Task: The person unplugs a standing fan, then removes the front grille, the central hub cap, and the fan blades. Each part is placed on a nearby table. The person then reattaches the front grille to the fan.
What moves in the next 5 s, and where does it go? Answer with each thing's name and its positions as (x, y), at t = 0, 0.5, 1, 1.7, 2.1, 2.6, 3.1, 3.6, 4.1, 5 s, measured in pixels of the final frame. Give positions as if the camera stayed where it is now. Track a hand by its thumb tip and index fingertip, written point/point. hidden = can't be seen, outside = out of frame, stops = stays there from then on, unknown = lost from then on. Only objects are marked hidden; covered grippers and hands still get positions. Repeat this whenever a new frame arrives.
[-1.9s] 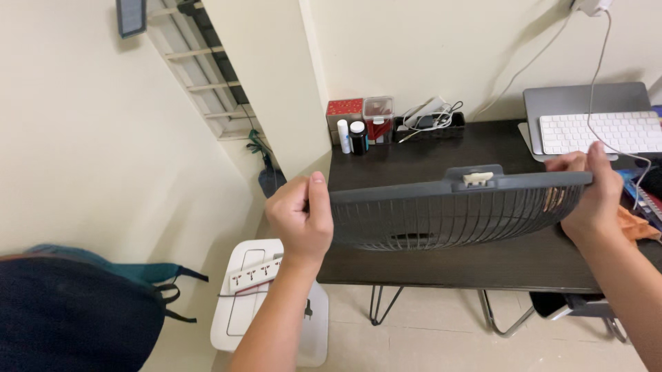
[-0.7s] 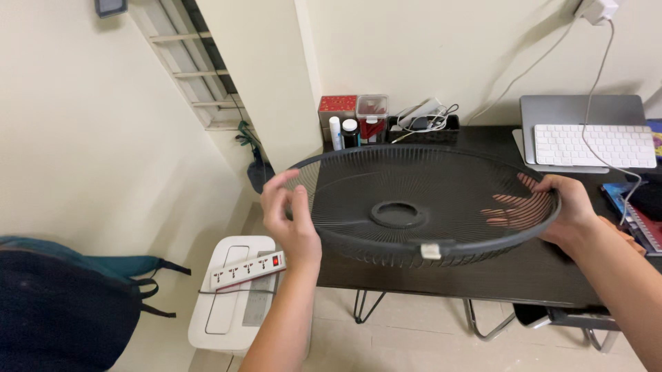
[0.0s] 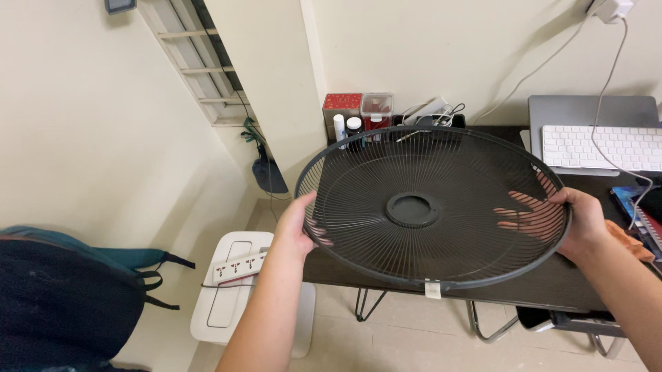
round black front fan grille: (419, 208) (413, 202) (402, 212) (398, 216) (399, 216) (402, 214) (404, 211) stops
left hand: (313, 194)/(326, 198) (319, 214)/(308, 195) (316, 224)/(310, 210) (322, 225)/(314, 216) (324, 227)/(317, 217) (328, 228)/(320, 216) (329, 224)/(320, 212) (330, 221)/(321, 214) (327, 224)/(327, 218) (303, 220)/(312, 226)
right hand: (551, 196)/(528, 185) (537, 204)/(517, 194) (513, 220)/(499, 214) (497, 227)/(490, 212) (495, 229)/(487, 215) (497, 228)/(491, 214) (495, 227)/(486, 220) (493, 225)/(489, 213) (493, 221)/(479, 224) (499, 208)/(488, 217)

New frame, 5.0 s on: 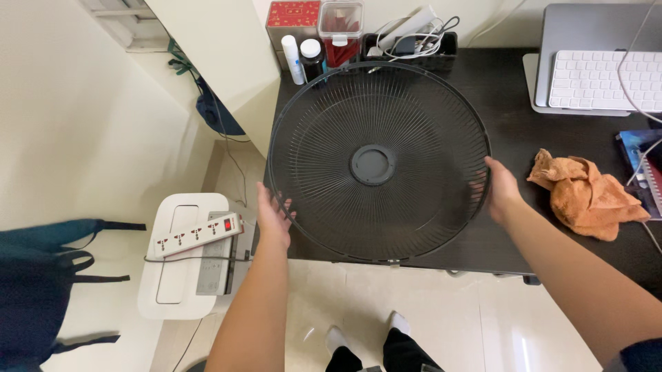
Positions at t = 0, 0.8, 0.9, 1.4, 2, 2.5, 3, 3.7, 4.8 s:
round black front fan grille: (373, 164) (376, 180) (376, 180) (376, 180) (376, 180) (376, 180) (376, 180) hidden hidden
left hand: (258, 186)/(273, 187) (192, 236)/(213, 224) (184, 245)/(205, 233) (152, 315)/(177, 286) outside/(138, 369) outside outside outside unknown
right hand: (488, 158)/(474, 167) (459, 125)/(462, 114) (450, 124)/(451, 113) (396, 123)/(393, 111) (337, 152)/(329, 141) (259, 218)/(254, 198) (176, 318)/(172, 288) outside/(117, 371) outside

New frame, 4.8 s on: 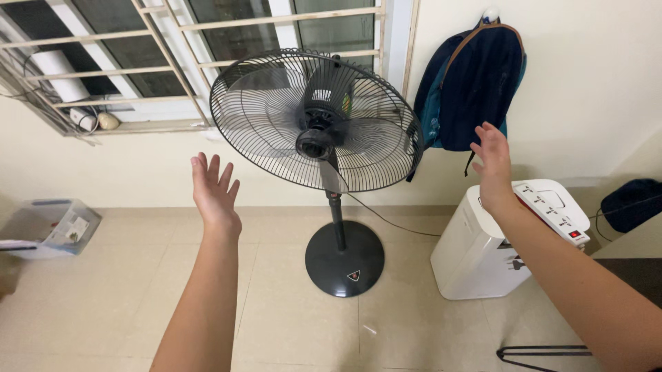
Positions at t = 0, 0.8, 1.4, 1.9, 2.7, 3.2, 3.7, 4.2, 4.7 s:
left hand: (194, 162)/(201, 156) (256, 108)/(192, 64) (257, 86)/(239, 54) (253, 85)/(243, 67) (247, 95)/(230, 79) (246, 96)/(231, 81) (264, 122)/(210, 99) (303, 151)/(274, 157) (325, 156)/(315, 162)
right hand: (491, 134)/(487, 125) (416, 106)/(462, 53) (393, 103)/(429, 47) (406, 100)/(408, 95) (403, 115)/(404, 94) (375, 125)/(382, 93) (374, 130)/(383, 124) stops

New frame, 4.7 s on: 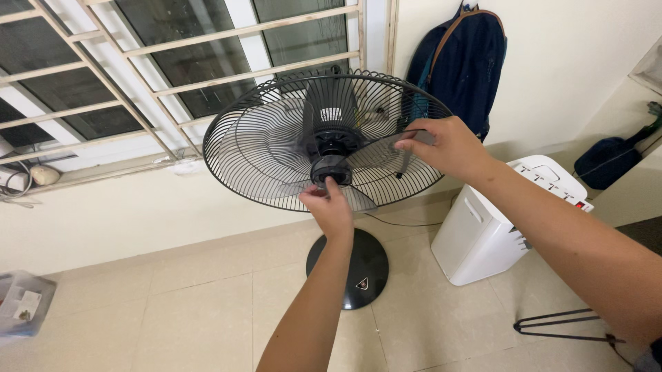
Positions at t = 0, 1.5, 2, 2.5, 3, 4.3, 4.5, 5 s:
left hand: (330, 179)/(319, 187) (340, 176)/(321, 183) (339, 175)/(324, 182) (338, 176)/(319, 183) (321, 178)/(328, 183) (327, 176)/(330, 182) (332, 174)/(334, 177) (325, 177)/(330, 180)

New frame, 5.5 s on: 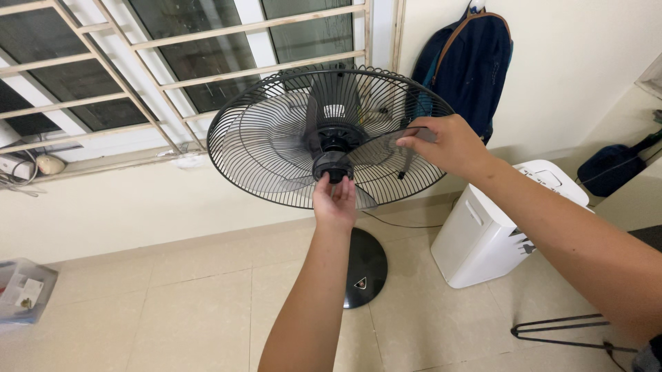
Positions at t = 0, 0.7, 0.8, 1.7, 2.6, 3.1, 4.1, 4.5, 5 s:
left hand: (323, 175)/(333, 175) (322, 176)/(332, 178) (314, 182)/(334, 178) (326, 176)/(323, 186) (342, 175)/(326, 173) (312, 178)/(325, 180) (340, 175)/(324, 176) (347, 185)/(321, 178) (324, 176)/(335, 176)

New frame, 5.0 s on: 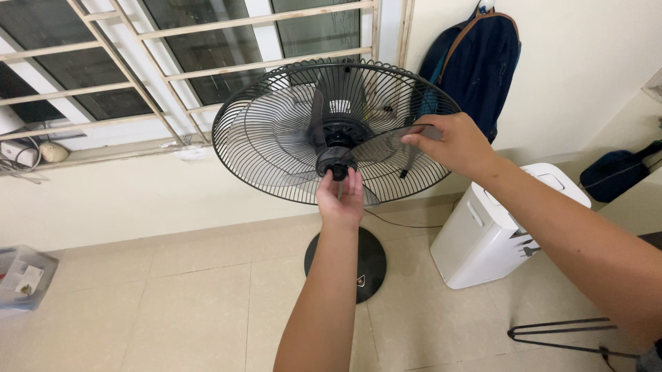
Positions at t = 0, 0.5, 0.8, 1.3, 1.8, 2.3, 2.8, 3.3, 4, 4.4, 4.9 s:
small round black hub cap: (336, 170) (336, 170) (336, 174) (337, 175) (323, 181) (286, 201) (275, 208) (347, 182) (411, 181) (435, 179) (451, 182)
left hand: (327, 171)/(338, 172) (342, 171)/(331, 175) (348, 177)/(335, 178) (346, 179)/(330, 178) (314, 191)/(321, 178) (273, 211)/(288, 192) (262, 216)/(275, 198) (346, 195)/(338, 170) (410, 193)/(408, 163) (436, 190)/(429, 167) (440, 185)/(433, 160)
right hand: (405, 140)/(409, 132) (406, 140)/(411, 132) (405, 141)/(410, 134) (408, 141)/(414, 132) (409, 141)/(415, 133) (414, 140)/(421, 125) (442, 138)/(451, 124) (426, 165)/(401, 161) (445, 170)/(417, 160) (463, 169)/(433, 170) (480, 171)/(446, 161)

